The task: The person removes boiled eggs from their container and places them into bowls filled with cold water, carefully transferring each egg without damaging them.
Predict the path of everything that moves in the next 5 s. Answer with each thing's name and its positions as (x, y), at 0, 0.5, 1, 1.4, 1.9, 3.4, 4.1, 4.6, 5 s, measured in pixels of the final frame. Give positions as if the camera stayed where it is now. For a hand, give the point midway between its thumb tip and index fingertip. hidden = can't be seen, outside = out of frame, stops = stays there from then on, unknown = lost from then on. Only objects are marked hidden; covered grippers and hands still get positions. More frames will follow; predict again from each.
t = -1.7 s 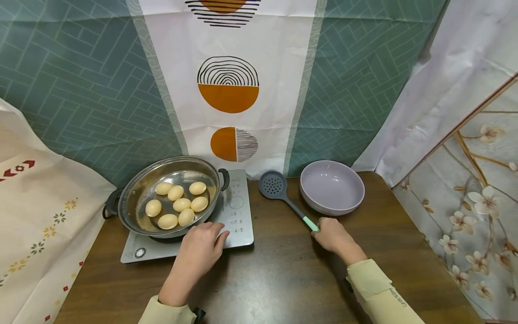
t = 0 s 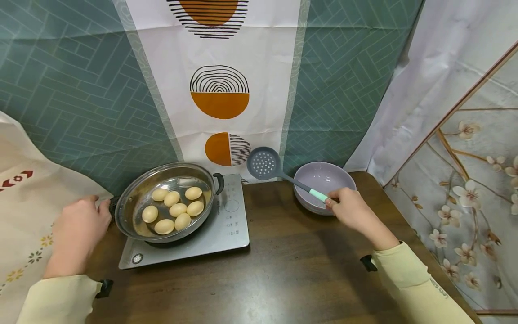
gray slotted spoon with mint handle: (284, 176) (275, 167) (263, 161) (257, 156) (236, 160) (213, 163) (207, 178) (206, 184) (207, 190)
pale boiled egg: (193, 193) (193, 193) (193, 193) (193, 193) (193, 193) (193, 193) (194, 194) (191, 201) (187, 206)
left hand: (101, 202) (101, 212) (107, 211) (107, 209) (107, 210) (108, 212) stops
right hand: (323, 204) (316, 192) (306, 187) (296, 183) (282, 177) (252, 171) (232, 179) (231, 186) (232, 189)

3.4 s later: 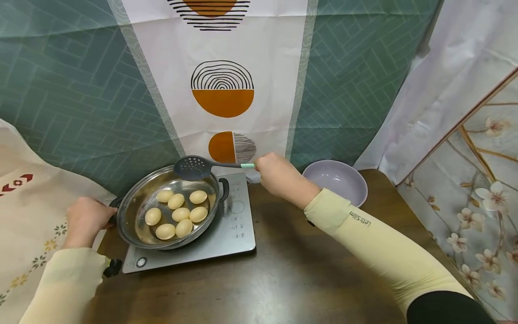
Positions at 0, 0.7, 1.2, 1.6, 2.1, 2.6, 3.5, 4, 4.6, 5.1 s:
gray slotted spoon with mint handle: (216, 164) (209, 180) (209, 186) (210, 193) (208, 202) (210, 189) (218, 181) (220, 180) (237, 169) (276, 160)
pale boiled egg: (197, 197) (197, 197) (194, 205) (190, 210) (182, 218) (181, 201) (190, 191) (191, 188) (205, 174) (246, 160)
right hand: (258, 173) (236, 181) (235, 189) (236, 192) (241, 194) (247, 185) (256, 183) (259, 182) (279, 174) (320, 171)

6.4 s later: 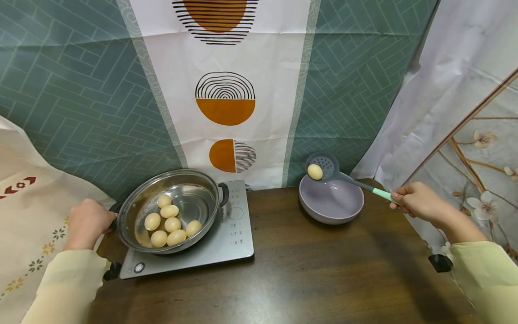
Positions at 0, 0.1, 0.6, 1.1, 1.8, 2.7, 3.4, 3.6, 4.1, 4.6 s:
gray slotted spoon with mint handle: (343, 177) (345, 179) (346, 189) (344, 194) (343, 197) (339, 195) (340, 192) (340, 191) (341, 186) (346, 185)
pale boiled egg: (315, 171) (316, 173) (318, 185) (318, 191) (317, 196) (314, 196) (316, 206) stops
right hand: (389, 198) (391, 201) (391, 210) (387, 214) (386, 216) (382, 212) (384, 212) (385, 211) (386, 206) (392, 210)

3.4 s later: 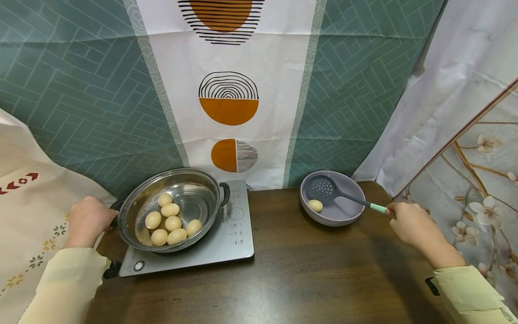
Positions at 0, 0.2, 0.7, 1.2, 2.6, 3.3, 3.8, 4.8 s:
gray slotted spoon with mint handle: (342, 194) (342, 192) (343, 188) (348, 187) (287, 171) (237, 177) (221, 183) (211, 208)
right hand: (386, 215) (387, 214) (388, 209) (394, 213) (329, 189) (279, 190) (265, 194) (252, 203)

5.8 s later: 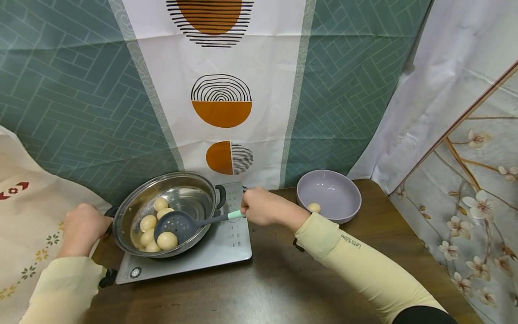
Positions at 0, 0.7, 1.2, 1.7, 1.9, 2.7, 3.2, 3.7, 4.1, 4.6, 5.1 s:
gray slotted spoon with mint handle: (201, 223) (203, 217) (207, 209) (208, 207) (211, 207) (232, 193) (259, 186) (278, 184) (294, 184) (315, 185) (335, 187)
pale boiled egg: (167, 240) (168, 227) (186, 219) (186, 217) (189, 216) (209, 200) (238, 190) (258, 186) (274, 185) (296, 185) (316, 185)
right hand: (244, 215) (244, 214) (248, 209) (249, 208) (251, 207) (274, 197) (303, 195) (322, 196) (338, 198) (358, 203) (377, 207)

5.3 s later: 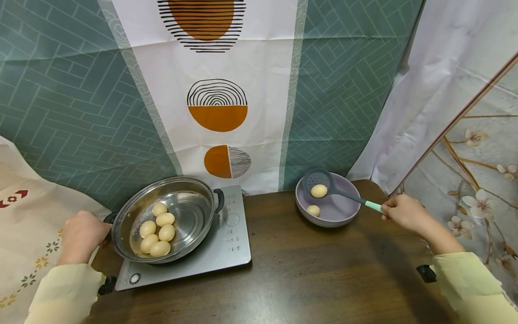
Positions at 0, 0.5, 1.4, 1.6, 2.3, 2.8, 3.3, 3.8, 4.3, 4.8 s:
gray slotted spoon with mint handle: (337, 192) (343, 195) (344, 194) (345, 194) (345, 190) (346, 189) (347, 188) (331, 184) (293, 179) (252, 178)
pale boiled egg: (319, 191) (324, 195) (323, 194) (315, 193) (306, 202) (306, 202) (306, 202) (306, 202) (306, 202) hidden
right hand: (379, 211) (383, 214) (383, 212) (382, 212) (386, 212) (387, 211) (387, 211) (370, 204) (333, 199) (292, 195)

